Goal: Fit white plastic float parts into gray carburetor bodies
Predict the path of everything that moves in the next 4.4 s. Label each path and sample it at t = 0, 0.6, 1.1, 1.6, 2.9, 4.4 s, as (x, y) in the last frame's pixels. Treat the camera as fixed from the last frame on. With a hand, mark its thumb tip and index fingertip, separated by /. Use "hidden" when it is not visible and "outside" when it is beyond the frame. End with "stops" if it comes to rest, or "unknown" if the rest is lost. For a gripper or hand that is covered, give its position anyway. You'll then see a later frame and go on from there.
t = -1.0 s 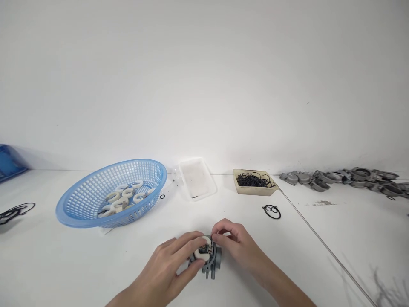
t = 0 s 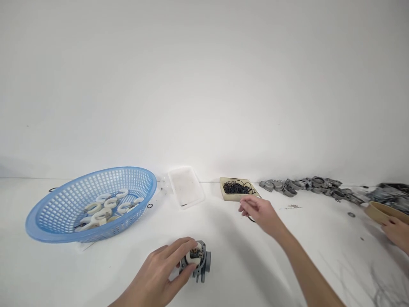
right hand: (242, 202)/(240, 206) (265, 214)/(260, 219) (262, 213)/(262, 220) (259, 216)/(262, 222) (254, 217)/(262, 219) (252, 219)/(260, 220)

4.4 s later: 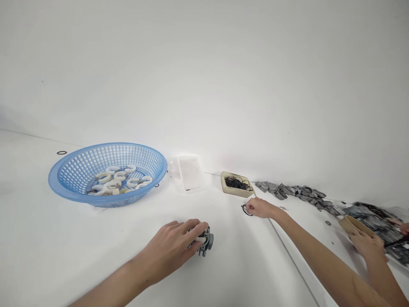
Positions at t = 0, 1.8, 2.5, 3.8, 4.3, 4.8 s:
right hand: (246, 212)/(252, 214) (249, 210)/(252, 211) (245, 203)/(246, 202) (190, 198)/(190, 193) stops

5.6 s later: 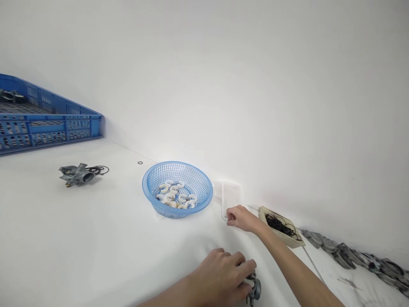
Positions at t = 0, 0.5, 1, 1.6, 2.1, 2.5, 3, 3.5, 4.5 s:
left hand: (247, 287)/(250, 272) (247, 283)/(252, 266) (250, 282)/(254, 269) (250, 281)/(252, 263) (252, 282)/(250, 263) (249, 278)/(251, 264) (247, 279)/(250, 262) (245, 279)/(251, 267) (247, 285)/(253, 269)
right hand: (230, 224)/(234, 223) (259, 259)/(257, 259) (260, 261)/(258, 263) (257, 261)/(254, 264) (257, 259)/(253, 262) (257, 264)/(249, 261) (260, 272)/(252, 262) (267, 282)/(255, 266) (261, 285)/(255, 271)

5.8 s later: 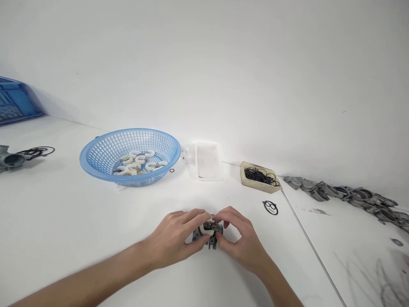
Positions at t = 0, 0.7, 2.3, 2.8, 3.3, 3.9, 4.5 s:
gray carburetor body: (212, 233) (205, 231) hidden hidden outside hidden hidden
gray carburetor body: (9, 159) (9, 159) outside outside (183, 194) (198, 223) (216, 225)
left hand: (206, 232)/(212, 220) (189, 206)/(189, 200) outside outside (186, 211)/(193, 182) (197, 236)/(210, 213) (205, 260)/(208, 204)
right hand: (222, 234)/(212, 222) (214, 244)/(208, 233) unknown

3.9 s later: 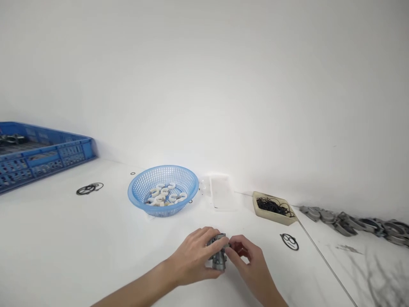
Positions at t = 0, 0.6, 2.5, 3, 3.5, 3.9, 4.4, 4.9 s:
gray carburetor body: (219, 252) (236, 254) (220, 262) (219, 264) (221, 261) stops
left hand: (219, 267)/(229, 241) (229, 290)/(227, 230) (226, 287)/(223, 250) (224, 290)/(223, 245) (226, 283)/(219, 252) (230, 290)/(218, 253) stops
right hand: (225, 248)/(226, 248) (239, 244)/(235, 251) unknown

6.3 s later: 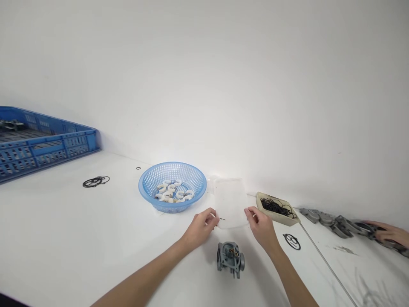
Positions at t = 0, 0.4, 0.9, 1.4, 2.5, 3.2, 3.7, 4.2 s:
white plastic tray: (231, 203) (227, 201) (222, 200) (231, 193) (229, 190) stops
small metal pin: (222, 219) (224, 227) (229, 238) (229, 238) hidden hidden (242, 248) (245, 247)
left hand: (217, 217)/(217, 223) (214, 218)/(213, 223) (213, 215)/(212, 220) (217, 216)/(216, 220) (236, 277)/(236, 242) (236, 271)/(236, 244) (232, 269)/(238, 248) (217, 220)/(216, 209)
right hand: (244, 210)/(246, 217) (230, 221)/(223, 218) (231, 214)/(228, 210) (241, 199)/(242, 205) (262, 303)/outside (273, 272)/(269, 281) (248, 248)/(247, 248) (248, 242)/(245, 241)

